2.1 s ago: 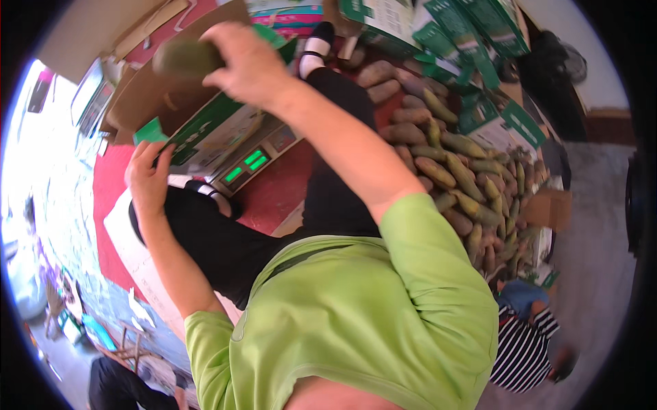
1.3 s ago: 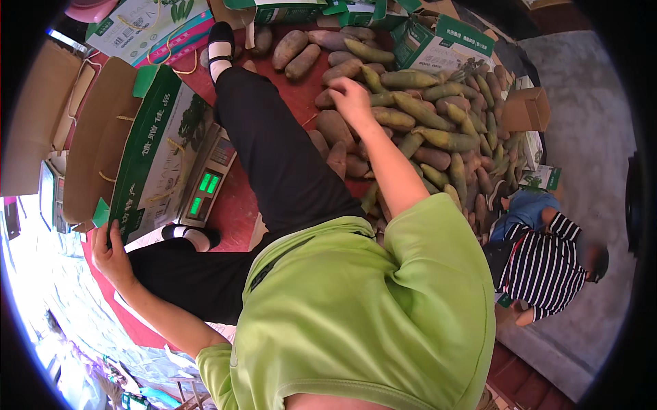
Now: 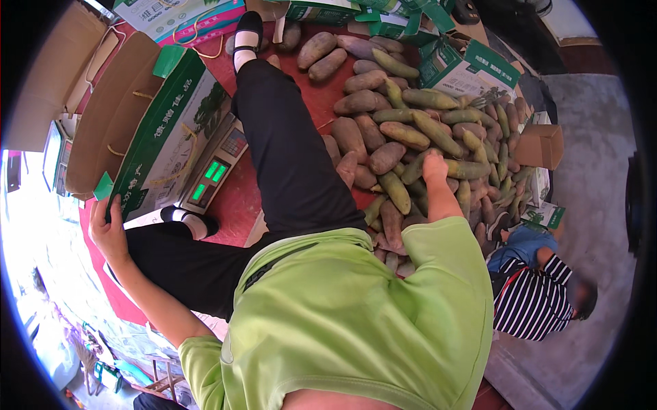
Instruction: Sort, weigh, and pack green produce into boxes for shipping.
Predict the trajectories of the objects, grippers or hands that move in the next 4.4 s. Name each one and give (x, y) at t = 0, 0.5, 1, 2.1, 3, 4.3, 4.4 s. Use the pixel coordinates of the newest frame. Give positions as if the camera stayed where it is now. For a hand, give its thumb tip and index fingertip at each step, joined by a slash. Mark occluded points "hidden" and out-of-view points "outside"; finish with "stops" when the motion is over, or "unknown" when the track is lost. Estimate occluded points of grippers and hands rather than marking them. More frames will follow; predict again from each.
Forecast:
green and white carton with green flaps: (149, 128) (147, 131) (139, 138) (130, 142) (148, 128) (137, 128) (137, 127)
green radish: (466, 170) (465, 169) (452, 164) (91, 82) hidden hidden hidden
right hand: (427, 160)/(426, 159) (432, 159)/(431, 156) (427, 141)/(430, 143) unknown

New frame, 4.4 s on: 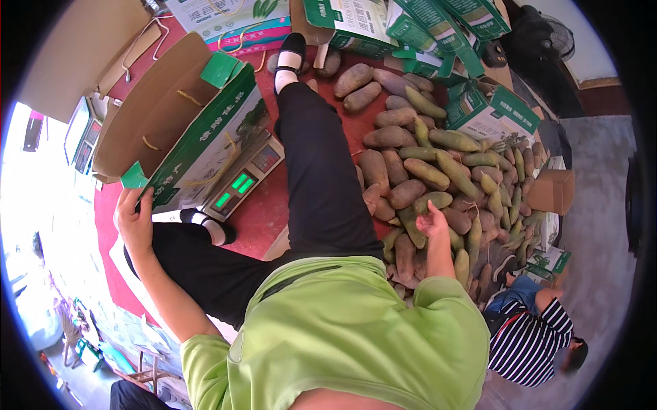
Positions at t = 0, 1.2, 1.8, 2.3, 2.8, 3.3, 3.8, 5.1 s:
green and white carton with green flaps: (180, 125) (167, 137) (186, 132) (182, 127) (182, 125) (172, 128) (174, 142) (183, 130)
green radish: (433, 203) (177, 138) hidden hidden hidden hidden hidden hidden
green radish: (457, 174) (457, 174) (457, 174) (456, 173) (458, 175) (449, 169) (405, 99) hidden
left hand: (148, 189)/(145, 190) (149, 193)/(145, 191) (127, 192)/(133, 194) (105, 197)/(119, 193) (110, 189)/(123, 186) (118, 187)/(128, 189) stops
right hand: (427, 200)/(424, 206) (184, 108)/(174, 89) (406, 141)/(409, 133) (447, 172)/(453, 155) (449, 175)/(458, 161) (442, 178)/(453, 162) (409, 94)/(417, 80) (365, 130)/(367, 124)

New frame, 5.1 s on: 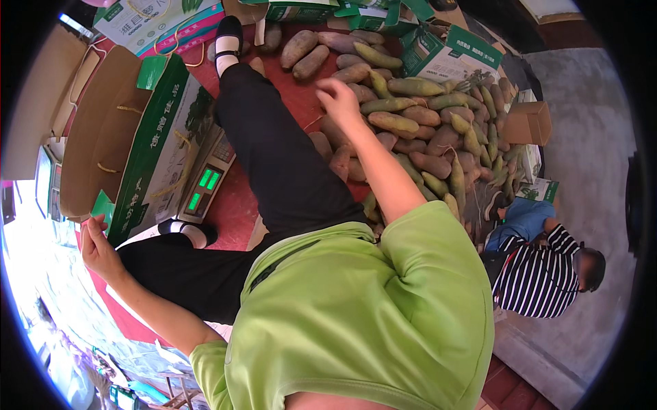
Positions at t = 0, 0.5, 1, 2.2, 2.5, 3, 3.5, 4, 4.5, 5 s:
green and white carton with green flaps: (133, 143) (137, 148) (134, 146) (128, 163) (130, 166) (130, 171) (131, 158) (138, 144) (136, 146) (135, 157)
green radish: hidden hidden hidden (426, 123) (315, 8) (112, 134) (134, 148) stops
right hand: (318, 93)/(319, 87) (352, 176)/(354, 174) (384, 172)/(387, 162) (432, 116)/(440, 102) outside (98, 107)/(99, 79) (217, 37)/(219, 18) (342, 162)/(343, 156) (382, 149)/(384, 145) (391, 182)/(403, 169)

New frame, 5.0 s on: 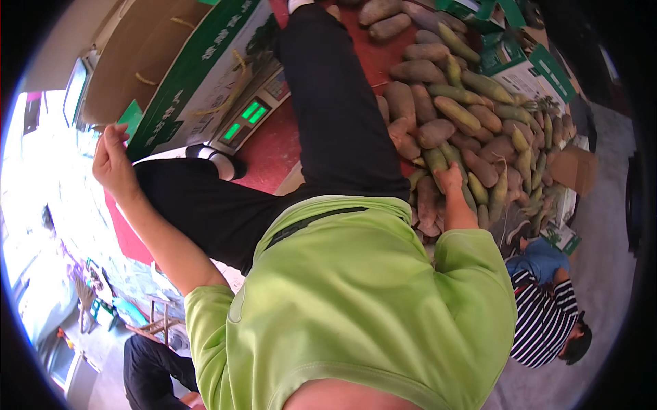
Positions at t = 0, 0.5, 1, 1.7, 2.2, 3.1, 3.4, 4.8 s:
green and white carton with green flaps: (180, 70) (184, 75) (182, 74) (182, 71) (189, 72) (207, 53) (207, 52) (171, 73)
green radish: (437, 167) (436, 163) (443, 165) outside outside (247, 39) stops
left hand: (109, 128)/(121, 125) (111, 126)/(124, 125) (113, 125)/(123, 123) (117, 123)/(126, 127) (109, 134)/(119, 136) (86, 161)/(89, 150) (93, 161)/(101, 150) (118, 169)/(128, 157)
right hand: (436, 171)/(451, 162) (432, 176)/(449, 164) (448, 172)/(457, 166) outside outside outside outside outside

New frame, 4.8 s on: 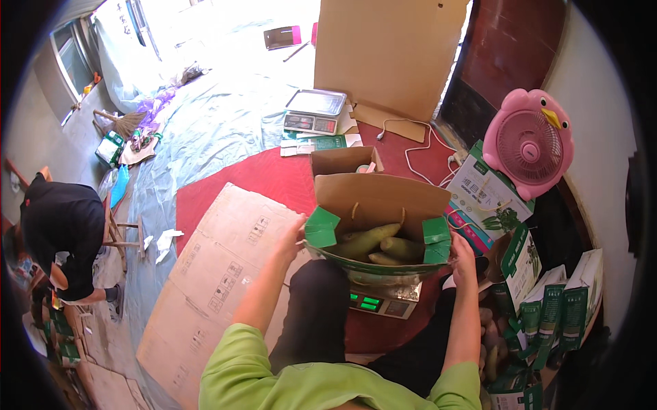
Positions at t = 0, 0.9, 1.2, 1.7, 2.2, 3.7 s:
green and white carton with green flaps: (380, 228) (227, 313) (224, 327) (212, 323) stops
left hand: (303, 215)/(311, 219) (168, 335)/(177, 335) (174, 338)/(169, 339) (263, 256)/(256, 244) (287, 296)/(277, 287) (369, 243)/(377, 226)
right hand: (457, 235)/(450, 231) (261, 297)/(261, 279) (303, 244)/(301, 234) (437, 273)/(437, 267) (441, 281)/(442, 273) (431, 276)/(434, 269)

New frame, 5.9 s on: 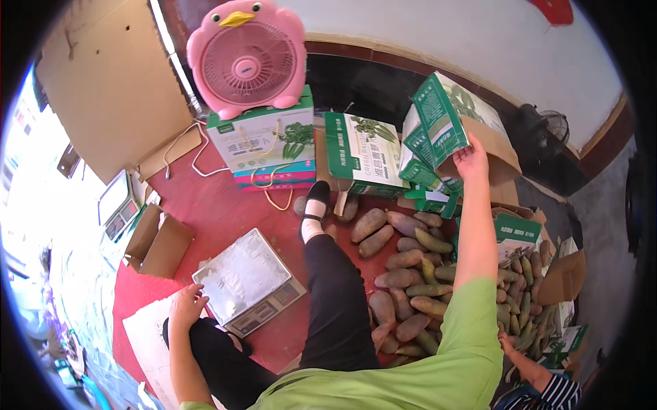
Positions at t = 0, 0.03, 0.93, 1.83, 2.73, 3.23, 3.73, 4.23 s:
green and white carton with brown flaps: (464, 125) (468, 127) (206, 204) (196, 285) (219, 270) (220, 269) stops
left hand: (207, 299)/(202, 287) (207, 299)/(202, 287) (198, 309)/(191, 298) (214, 317)/(200, 295) (212, 307)/(208, 303) (212, 306)/(209, 304) (215, 305)/(212, 301) (219, 307)/(218, 300)
right hand: (474, 133)/(470, 137) (473, 133)/(469, 138) (259, 283)/(253, 265) (272, 252)/(267, 248) (364, 327)/(363, 323) (417, 301)/(419, 298) (420, 306)/(421, 297) (402, 284)/(412, 265)

